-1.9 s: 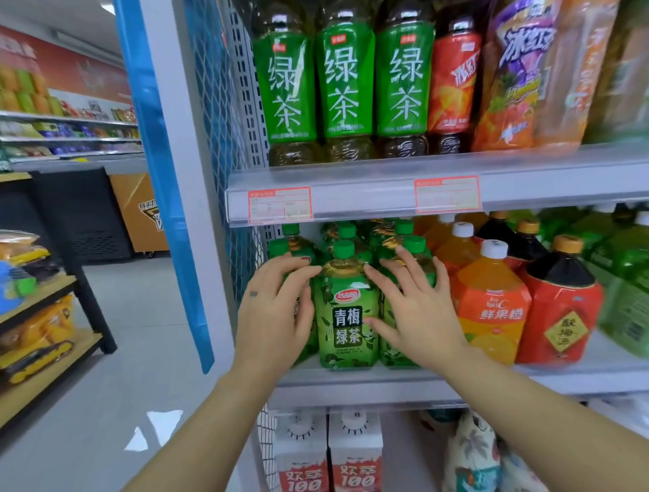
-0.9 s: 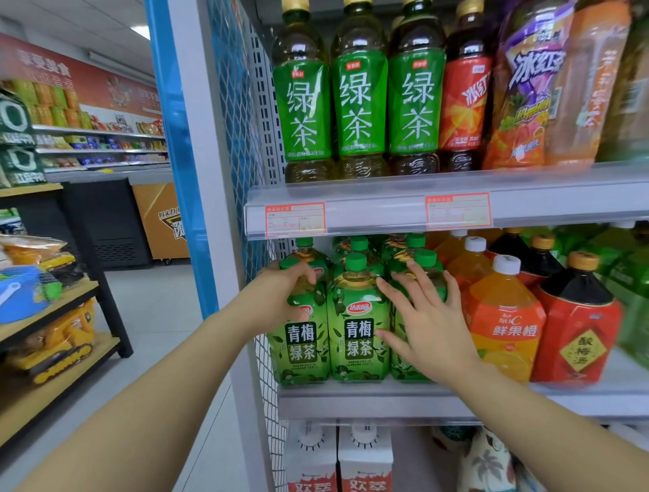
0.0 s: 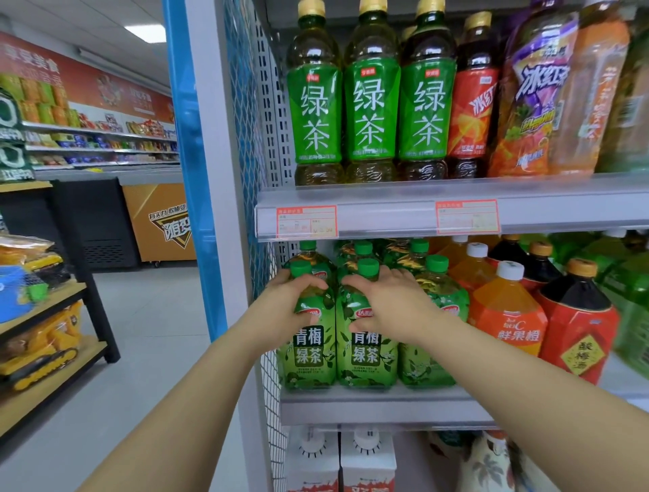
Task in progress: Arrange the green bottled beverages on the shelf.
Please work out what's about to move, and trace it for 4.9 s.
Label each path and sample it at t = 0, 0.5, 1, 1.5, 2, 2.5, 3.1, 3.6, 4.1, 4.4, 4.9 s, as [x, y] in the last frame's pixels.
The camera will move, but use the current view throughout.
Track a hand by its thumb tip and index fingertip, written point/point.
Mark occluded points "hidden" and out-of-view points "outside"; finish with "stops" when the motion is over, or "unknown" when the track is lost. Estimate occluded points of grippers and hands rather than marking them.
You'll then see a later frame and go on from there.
green plum tea bottle: [307, 330] [313, 329] [314, 324] [313, 325] [310, 328] [312, 327] [295, 322] [289, 321] [286, 321] stops
left hand: [318, 314]/[330, 282] [322, 316]/[331, 276] [321, 317]/[328, 279] [323, 316]/[331, 280] [323, 316]/[331, 281] [322, 315]/[329, 281] [375, 336]/[346, 281] [371, 338]/[343, 283] [370, 336]/[342, 284] [368, 337]/[340, 284] [365, 338]/[338, 286]
right hand: [346, 324]/[341, 272] [347, 298]/[340, 255] [323, 255]/[320, 227] [307, 251]/[299, 235] [306, 258]/[301, 240] [337, 233]/[334, 215] [417, 334]/[423, 274] [434, 304]/[447, 251] [415, 309]/[415, 280] [405, 310]/[412, 277] [411, 309]/[445, 227]

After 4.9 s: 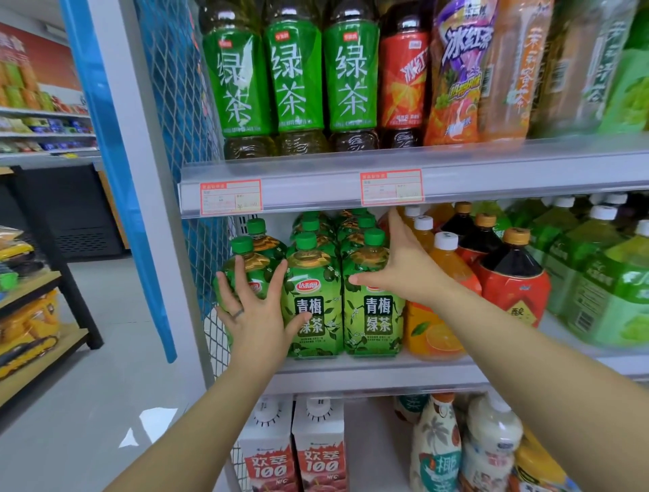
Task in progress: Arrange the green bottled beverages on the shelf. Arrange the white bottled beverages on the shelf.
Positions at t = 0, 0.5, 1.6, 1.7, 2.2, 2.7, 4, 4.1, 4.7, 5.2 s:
green plum tea bottle: [248, 300] [254, 300] [261, 360] [261, 360] [261, 360] [261, 360] hidden hidden hidden hidden
left hand: [308, 311]/[281, 262] [309, 310]/[281, 259] [309, 296]/[310, 267] [313, 297]/[309, 283] outside/[640, 412] unknown
right hand: [345, 280]/[383, 199] [367, 310]/[347, 243] [367, 307]/[372, 283] [373, 305]/[374, 297] unknown

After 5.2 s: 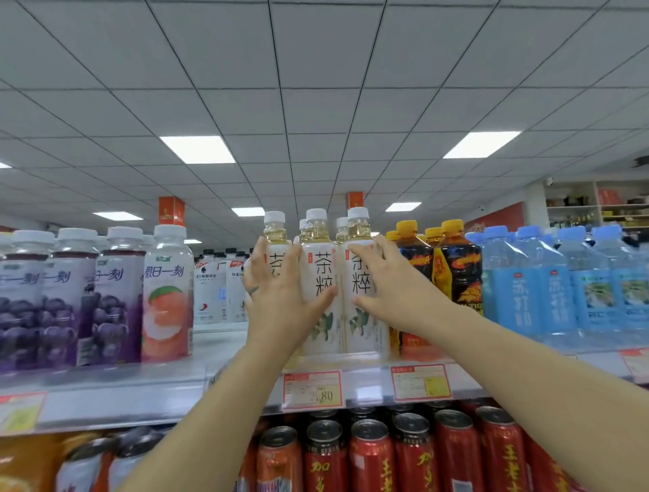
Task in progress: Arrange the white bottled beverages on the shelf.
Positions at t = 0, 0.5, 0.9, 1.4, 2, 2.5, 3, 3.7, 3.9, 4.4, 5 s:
left hand: [337, 285]/[299, 241] [304, 196]/[299, 180] [318, 210]/[323, 211] [325, 219]/[332, 222] [314, 224]/[321, 225] [322, 229]/[326, 228] [287, 190]/[289, 200] [277, 191]/[284, 196] [280, 231]/[289, 225] [286, 230]/[295, 223] [282, 236]/[287, 228]
right hand: [350, 295]/[345, 236] [340, 185]/[339, 178] [336, 216]/[334, 219] [341, 219]/[336, 223] [337, 228]/[332, 230] [340, 228]/[334, 231] [297, 192]/[295, 201] [295, 216]/[295, 223] [295, 215]/[296, 223] [295, 213]/[293, 223] [311, 202]/[319, 234]

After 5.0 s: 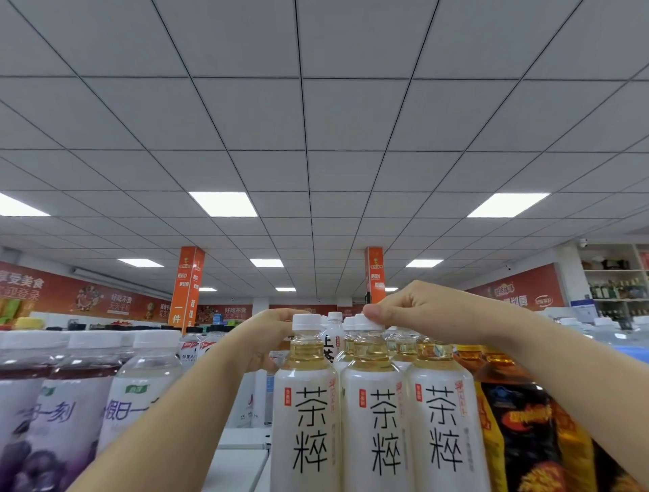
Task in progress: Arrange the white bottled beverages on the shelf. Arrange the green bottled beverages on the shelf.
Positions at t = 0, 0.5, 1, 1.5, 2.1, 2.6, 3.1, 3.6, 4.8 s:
white-label tea bottle: [307, 418] [307, 418] [305, 453] [304, 454] [307, 465] outside hidden hidden hidden
white-label tea bottle: [375, 418] [377, 423] [377, 458] [374, 442] [374, 438] [374, 438] hidden hidden hidden
white-label tea bottle: [443, 416] [443, 416] [447, 453] [445, 449] [452, 455] outside hidden hidden hidden
left hand: [308, 332]/[315, 319] [311, 315]/[315, 311] [285, 392]/[337, 408] [317, 399]/[326, 387] outside/[313, 416] outside unknown
right hand: [360, 309]/[366, 348] [357, 312]/[370, 355] [362, 482]/[387, 355] [358, 486]/[386, 374] outside/[380, 483] outside unknown

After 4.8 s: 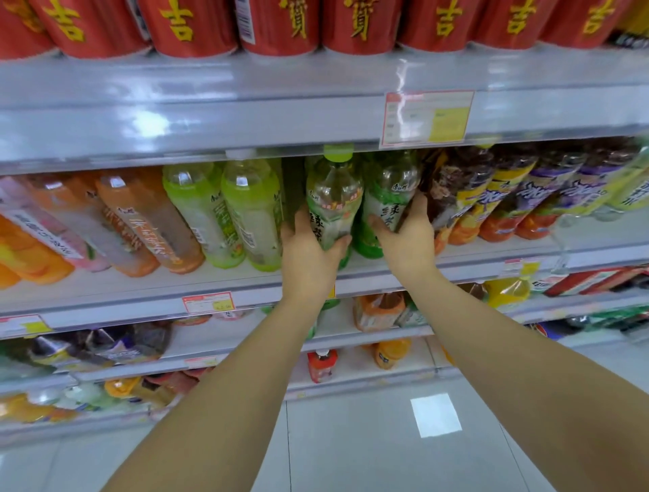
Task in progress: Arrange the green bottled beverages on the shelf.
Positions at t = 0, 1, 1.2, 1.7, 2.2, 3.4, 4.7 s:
slim green tea bottle: [333, 208] [336, 200] [337, 193] [336, 182] [337, 184] [340, 183] [336, 175]
slim green tea bottle: [387, 201] [388, 200] [385, 193] [388, 186] [388, 188] [391, 183] [393, 175]
left hand: [348, 234]/[310, 211] [347, 236]/[321, 208] [345, 232]/[319, 198] [349, 216]/[327, 176] [323, 185]/[315, 155] [355, 197]/[328, 153] [349, 230]/[331, 187]
right hand: [372, 214]/[402, 190] [375, 235]/[397, 204] [373, 231]/[395, 196] [377, 220]/[416, 178] [375, 222]/[396, 179] [362, 227]/[342, 184] [372, 239]/[411, 184]

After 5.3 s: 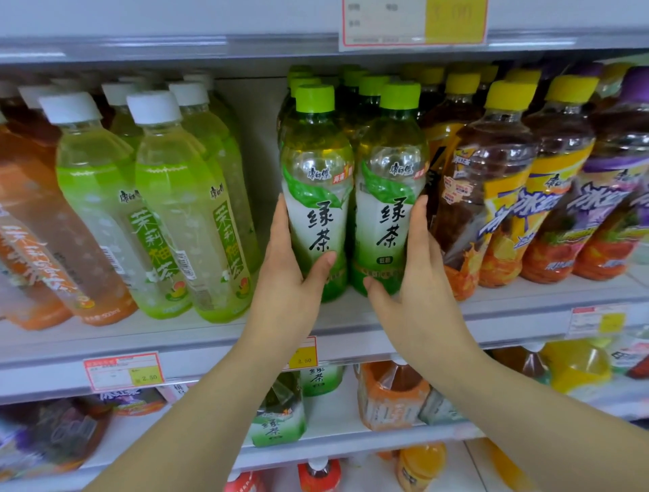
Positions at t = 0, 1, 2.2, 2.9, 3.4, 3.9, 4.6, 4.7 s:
slim green tea bottle: [317, 198] [314, 224] stops
slim green tea bottle: [389, 195] [371, 242] stops
large green tea bottle: [277, 411] [277, 411] [267, 419] [227, 423] [231, 418] [234, 423] [237, 413] [237, 414]
left hand: [335, 251]/[297, 186] [292, 368]/[293, 325] [269, 420]/[254, 371] [226, 426]/[208, 370] [229, 418]/[215, 364] [233, 425]/[216, 365] [234, 337]/[247, 336] [234, 337]/[247, 333]
right hand: [366, 275]/[428, 195] [382, 391]/[372, 357] [271, 426]/[279, 363] [225, 421]/[239, 366] [245, 359]/[221, 316] [249, 353]/[236, 311] [229, 422]/[236, 349] [230, 422]/[235, 350]

